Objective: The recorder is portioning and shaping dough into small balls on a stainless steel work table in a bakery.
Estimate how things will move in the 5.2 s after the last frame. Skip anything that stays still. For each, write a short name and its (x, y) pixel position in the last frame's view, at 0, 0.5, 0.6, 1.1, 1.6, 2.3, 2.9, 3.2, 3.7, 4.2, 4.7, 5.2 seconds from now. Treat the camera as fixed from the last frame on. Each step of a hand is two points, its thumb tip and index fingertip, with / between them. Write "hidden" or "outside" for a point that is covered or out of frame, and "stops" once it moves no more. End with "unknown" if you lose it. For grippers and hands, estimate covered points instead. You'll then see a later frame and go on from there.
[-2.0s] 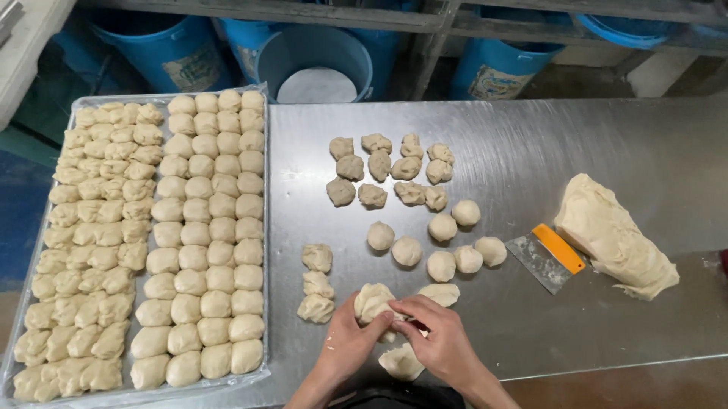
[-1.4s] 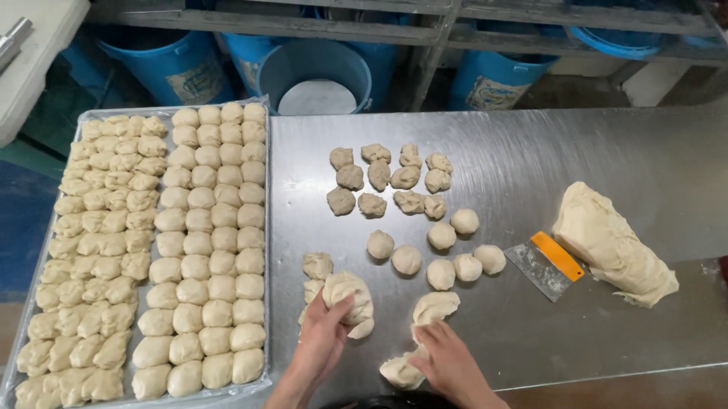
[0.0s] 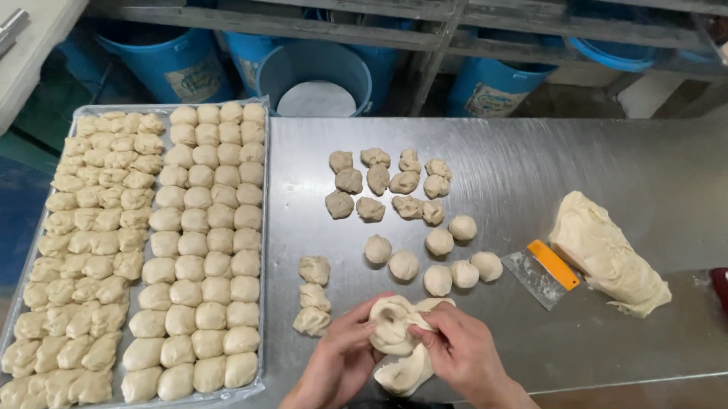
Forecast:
pale dough ball: (395, 324) (390, 316) (394, 308) (394, 314) (383, 344) (357, 307) (359, 266) stops
strip of white dough: (409, 367) (409, 367) (409, 367) (409, 367) (409, 367) (409, 367) (429, 346) (422, 347) (411, 348) stops
yellowish dough piece: (314, 269) (314, 269) (314, 269) (314, 269) (314, 269) (314, 269) (314, 269) (314, 269) (314, 269) (339, 263) (376, 289) (366, 293)
left hand: (377, 331)/(392, 296) (382, 328)/(386, 277) (383, 326)/(383, 281) (371, 336)/(387, 295) (357, 334)/(390, 323) (369, 314)/(368, 296) (446, 339)/(438, 319) (438, 351)/(437, 298) (425, 315)/(410, 300) (340, 265)/(323, 249) (369, 288)/(380, 268) (369, 307)/(368, 278)
right hand: (413, 335)/(419, 324) (398, 346)/(406, 326) (402, 336)/(410, 316) (399, 341)/(406, 314) (413, 355)/(413, 328) (443, 320)/(432, 301) (445, 315)/(441, 307) (437, 307)/(437, 314) (462, 363)/(466, 384) (438, 314)/(422, 302) (400, 319)/(403, 272) (443, 298)/(440, 280)

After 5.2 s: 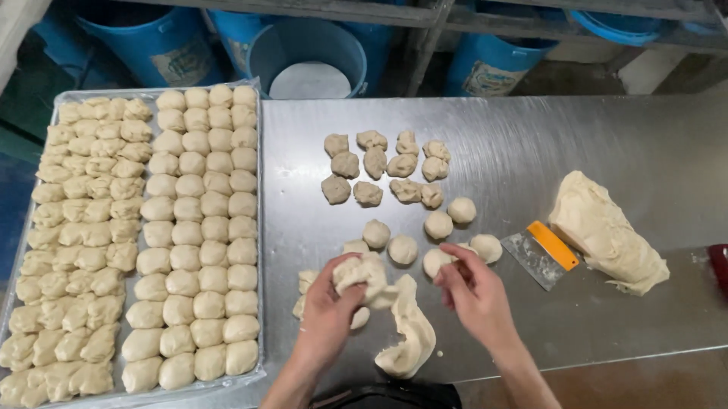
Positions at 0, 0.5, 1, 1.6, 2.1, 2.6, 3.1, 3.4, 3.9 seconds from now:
yellowish dough piece: (361, 277) (370, 309) (419, 338) (401, 292) (419, 313) (418, 313) (409, 297) (403, 290) (391, 283)
left hand: (364, 291)/(363, 262) (372, 314)/(375, 292) (423, 349)/(428, 327) (402, 295)/(410, 274) (412, 321)/(416, 262) (399, 321)/(413, 246) (403, 308)/(410, 268) (383, 306)/(398, 258) (375, 295)/(389, 252)
right hand: (439, 280)/(436, 262) (425, 327)/(430, 311) (433, 334)/(435, 329) (427, 340)/(443, 290) (438, 332)/(437, 307) (424, 336)/(425, 302) (423, 318)/(432, 291) (415, 315)/(417, 288) (401, 317)/(399, 290)

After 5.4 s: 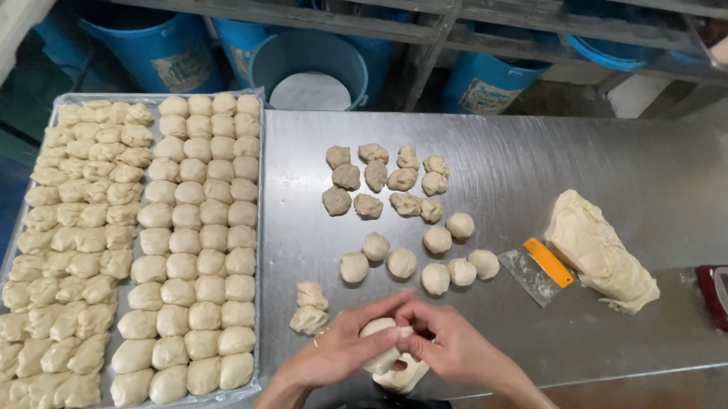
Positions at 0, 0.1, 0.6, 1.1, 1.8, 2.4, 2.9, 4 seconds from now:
strip of white dough: (405, 373) (405, 373) (408, 352) (402, 358) (385, 376) stops
yellowish dough piece: (382, 343) (383, 328) (306, 269) stops
yellowish dough piece: (308, 320) (308, 320) (308, 320) (308, 320) (299, 318) (357, 335) (371, 321) (379, 334)
left hand: (393, 333)/(407, 288) (390, 330)/(398, 294) (409, 335)/(379, 281) (441, 349)/(434, 297) (314, 316)/(288, 305) (351, 307)/(374, 302) (381, 328)/(381, 295) (386, 335)/(392, 297)
right hand: (399, 339)/(402, 329) (411, 322)/(409, 314) (399, 308)/(397, 297) (440, 303)/(438, 311) (439, 305)/(427, 307) (372, 341)/(371, 296) (406, 326)/(408, 309) (403, 343)/(408, 319)

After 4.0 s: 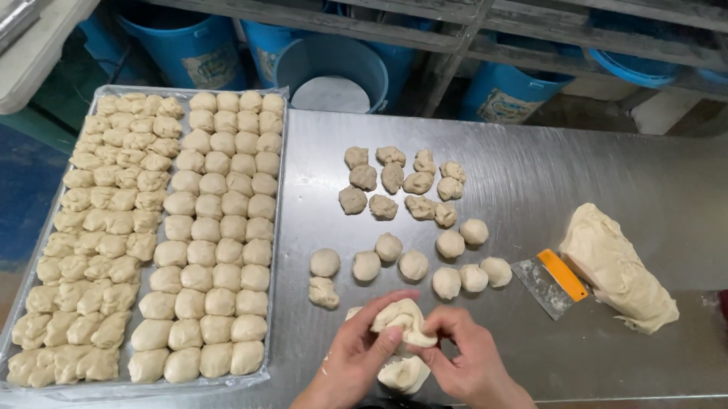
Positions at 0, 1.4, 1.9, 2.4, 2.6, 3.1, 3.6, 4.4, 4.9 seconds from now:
strip of white dough: (405, 371) (405, 371) (405, 371) (405, 371) (405, 371) (420, 353) (435, 344) (419, 359) (419, 359)
yellowish dough piece: (402, 322) (386, 314) (391, 337) (393, 338) (386, 348) (361, 228) stops
yellowish dough piece: (323, 292) (323, 292) (323, 292) (323, 292) (323, 292) (323, 292) (323, 292) (319, 291) (368, 321)
small white dough piece: hidden hidden hidden hidden hidden hidden hidden (482, 345) (404, 325)
left hand: (402, 332)/(410, 296) (378, 319)/(384, 271) (378, 326)/(405, 310) (384, 319)/(406, 310) (398, 355)/(410, 329) (384, 297)/(364, 258) (443, 352)/(440, 335) (335, 292)/(308, 282) (366, 280)/(373, 304)
right hand: (417, 342)/(424, 319) (405, 332)/(411, 310) (419, 350)/(415, 319) (411, 342)/(402, 332) (409, 347)/(395, 336) (396, 311)/(396, 295) (442, 304)/(445, 315) (490, 324)/(474, 325) (419, 329)/(408, 301)

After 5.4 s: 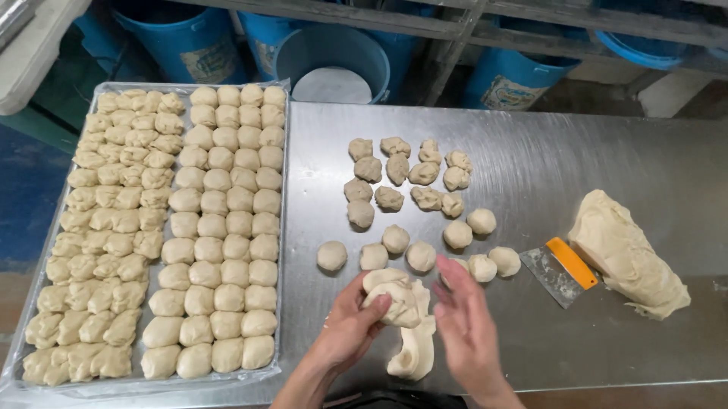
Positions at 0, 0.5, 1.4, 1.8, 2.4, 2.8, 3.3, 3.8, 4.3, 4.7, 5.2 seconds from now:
yellowish dough piece: (390, 295) (375, 282) (417, 297) (421, 299) (432, 315) (419, 299) (428, 308) (424, 295) (432, 294) (422, 309) (415, 321)
left hand: (389, 296)/(396, 278) (375, 289)/(375, 270) (410, 305)/(422, 292) (414, 304)/(419, 286) (417, 319)/(432, 297) (396, 312)/(406, 269) (408, 319)/(423, 260) (416, 302)/(420, 275) (403, 314)/(408, 245) (398, 319)/(410, 290) (394, 283)/(424, 306)
right hand: (434, 314)/(437, 272) (448, 287)/(445, 270) (414, 342)/(426, 296) (441, 323)/(438, 313) (444, 333)/(444, 310) (438, 323)/(436, 306) (429, 331)/(427, 303) (439, 314)/(442, 289) (430, 322)/(434, 295) (439, 332)/(436, 309) (427, 340)/(424, 316)

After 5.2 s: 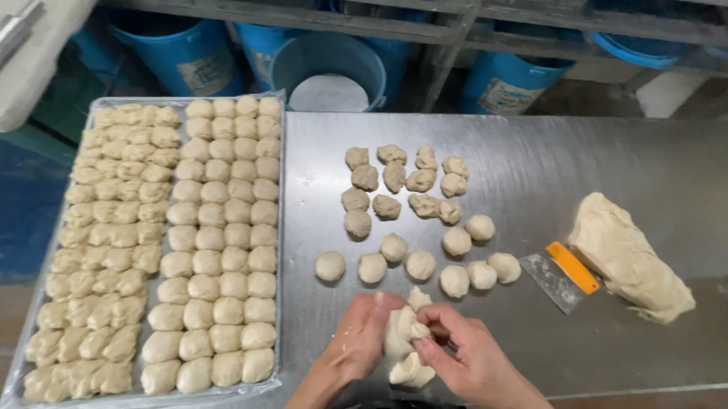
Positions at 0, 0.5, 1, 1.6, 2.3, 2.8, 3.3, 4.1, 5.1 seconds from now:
strip of white dough: (413, 367) (413, 367) (432, 336) (413, 341) (400, 344) stops
yellowish dough piece: (404, 332) (393, 343) (322, 312) stops
brownish dough lump: (387, 207) (387, 207) (387, 207) (387, 207) (387, 207) (431, 181) (458, 234) (438, 279) (436, 293)
small white dough piece: hidden hidden hidden hidden (500, 341) (461, 310) hidden hidden hidden
left hand: (383, 293)/(415, 314) (400, 347)/(415, 312) (412, 336)/(396, 283) (419, 339)/(421, 287) (395, 222)/(386, 208) (393, 199)/(400, 207) (430, 262)/(440, 263) (420, 291)/(411, 267) (410, 308)/(409, 281)
right hand: (419, 348)/(416, 324) (412, 335)/(401, 325) (426, 306)/(434, 288) (426, 298)/(423, 308) (486, 330)/(479, 324) (466, 315)/(457, 288) (444, 294)/(446, 254) (443, 316)/(446, 304) (435, 329)/(439, 308)

